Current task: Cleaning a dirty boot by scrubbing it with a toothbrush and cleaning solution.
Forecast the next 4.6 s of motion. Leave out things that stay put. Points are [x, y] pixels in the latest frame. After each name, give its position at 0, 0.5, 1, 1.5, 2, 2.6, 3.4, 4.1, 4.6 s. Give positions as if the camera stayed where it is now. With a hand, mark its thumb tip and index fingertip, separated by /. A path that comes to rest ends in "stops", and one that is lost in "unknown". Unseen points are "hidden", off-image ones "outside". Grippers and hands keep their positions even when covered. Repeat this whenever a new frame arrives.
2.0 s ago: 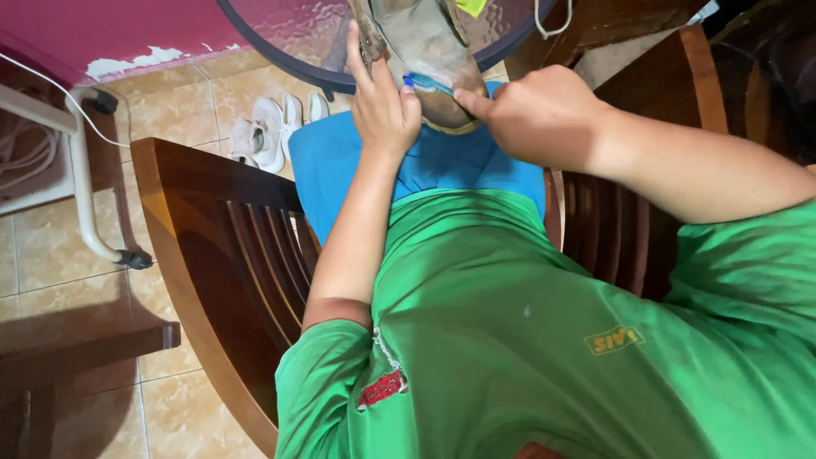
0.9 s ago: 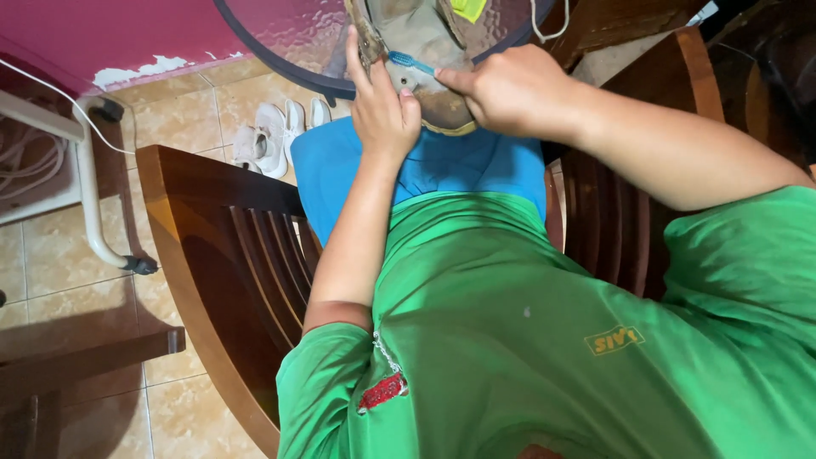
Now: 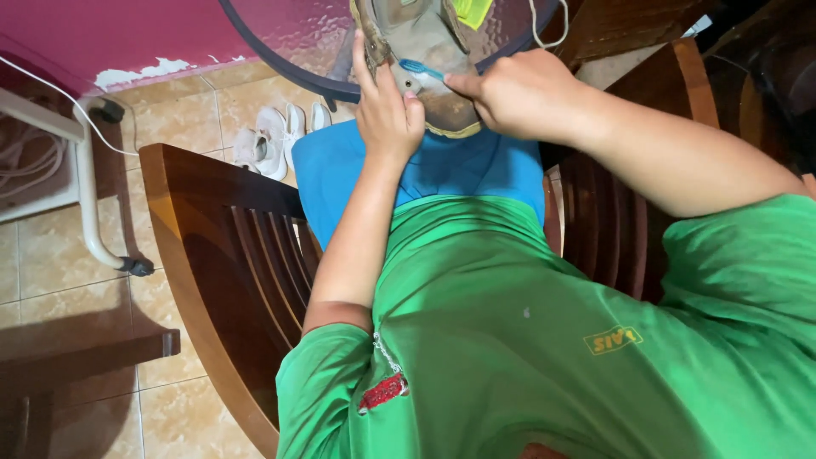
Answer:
blue toothbrush: [431, 73] [426, 71] [435, 70] [444, 69] [449, 60] [452, 48] [472, 65] [464, 39] [451, 44]
right hand: [479, 100]/[451, 82] [483, 104]/[450, 80] [488, 98]/[454, 77] [504, 96]/[463, 74] [508, 92]/[467, 67] [503, 84]/[469, 56] [532, 103]/[488, 67] [509, 84]/[476, 44] [497, 89]/[466, 54]

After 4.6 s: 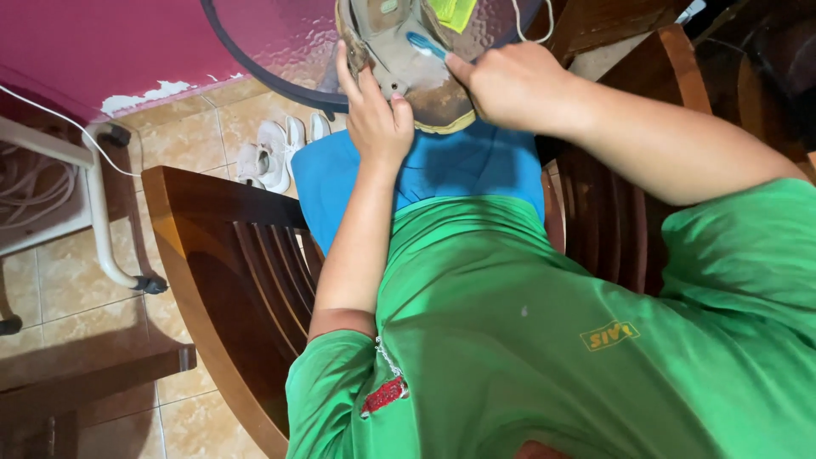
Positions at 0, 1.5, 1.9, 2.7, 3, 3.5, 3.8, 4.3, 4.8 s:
blue toothbrush: [436, 50] [426, 71] [451, 81] [414, 76] [445, 92] [440, 91] [417, 81] [412, 76] [430, 82]
left hand: [393, 94]/[374, 63] [395, 98]/[370, 58] [394, 96]/[363, 51] [396, 100]/[369, 58] [395, 100]/[369, 60] [395, 98]/[376, 77] [398, 101]/[372, 64] stops
right hand: [484, 91]/[451, 58] [471, 101]/[444, 76] [504, 106]/[465, 82] [467, 102]/[433, 82] [498, 111]/[463, 92] [492, 114]/[460, 92] [467, 113]/[438, 86] [460, 101]/[431, 81] [474, 96]/[447, 83]

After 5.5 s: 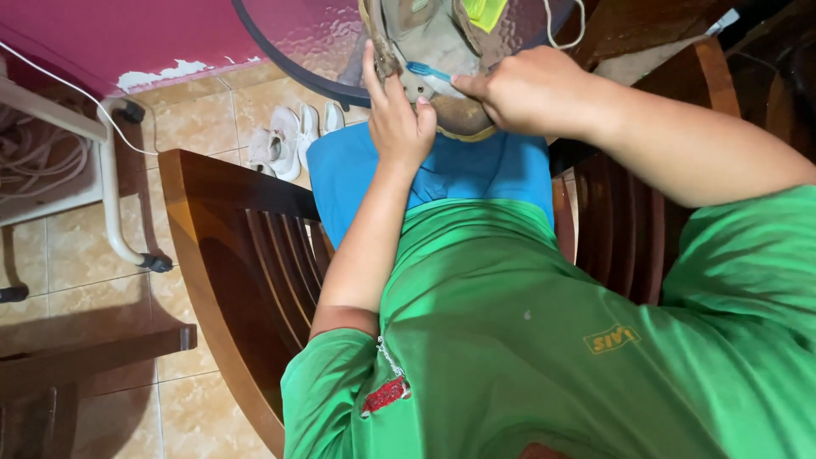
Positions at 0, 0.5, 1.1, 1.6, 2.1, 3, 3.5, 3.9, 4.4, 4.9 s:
blue toothbrush: [439, 74] [440, 72] [446, 77] [446, 75] [452, 73] [467, 87] [464, 74] [447, 77] [447, 73] [441, 70]
left hand: [421, 100]/[392, 50] [421, 99]/[391, 46] [423, 99]/[393, 47] [416, 85]/[400, 52] [416, 93]/[403, 63] [414, 90]/[405, 71] [415, 90]/[408, 81] [415, 90]/[404, 67] [415, 90]/[402, 61] [416, 90]/[400, 61]
right hand: [488, 99]/[458, 82] [496, 97]/[462, 78] [502, 101]/[469, 83] [502, 101]/[467, 80] [498, 94]/[470, 80] [521, 99]/[481, 91] [505, 101]/[482, 81] [499, 102]/[467, 83] [496, 107]/[465, 81] [495, 102]/[460, 78]

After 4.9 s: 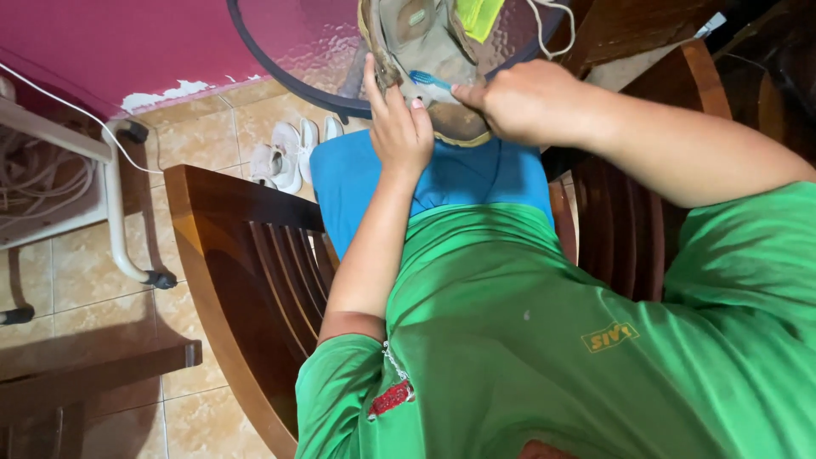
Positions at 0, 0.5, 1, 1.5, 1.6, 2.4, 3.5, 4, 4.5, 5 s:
blue toothbrush: [439, 83] [437, 82] [443, 87] [442, 81] [439, 83] [472, 98] [485, 79] [487, 76] [478, 57] [467, 51]
right hand: [492, 111]/[457, 90] [491, 112]/[454, 88] [494, 109]/[461, 92] [498, 112]/[463, 88] [491, 111]/[458, 90] [524, 138]/[490, 102] [554, 103]/[500, 82] [530, 113]/[500, 79] [529, 95]/[493, 64] [515, 92]/[483, 58]

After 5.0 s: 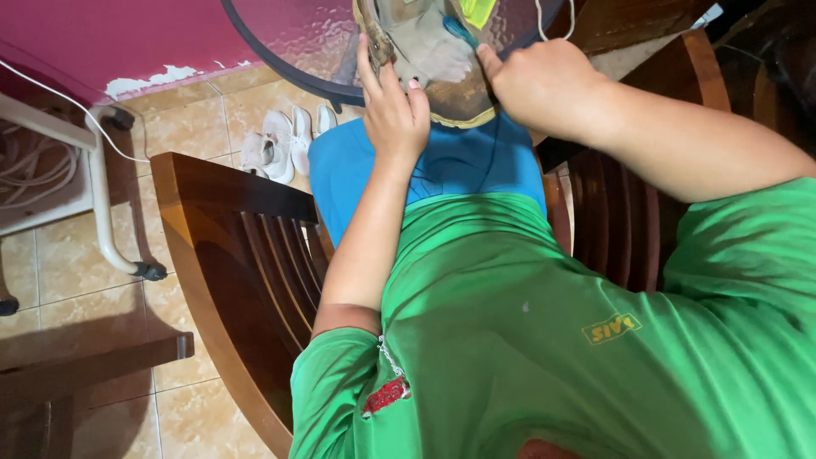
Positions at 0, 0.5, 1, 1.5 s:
blue toothbrush: [467, 37] [462, 42] [452, 45] [454, 58]
right hand: [515, 81]/[483, 45] [514, 86]/[477, 48] [500, 85]/[470, 56] [500, 83]/[471, 65]

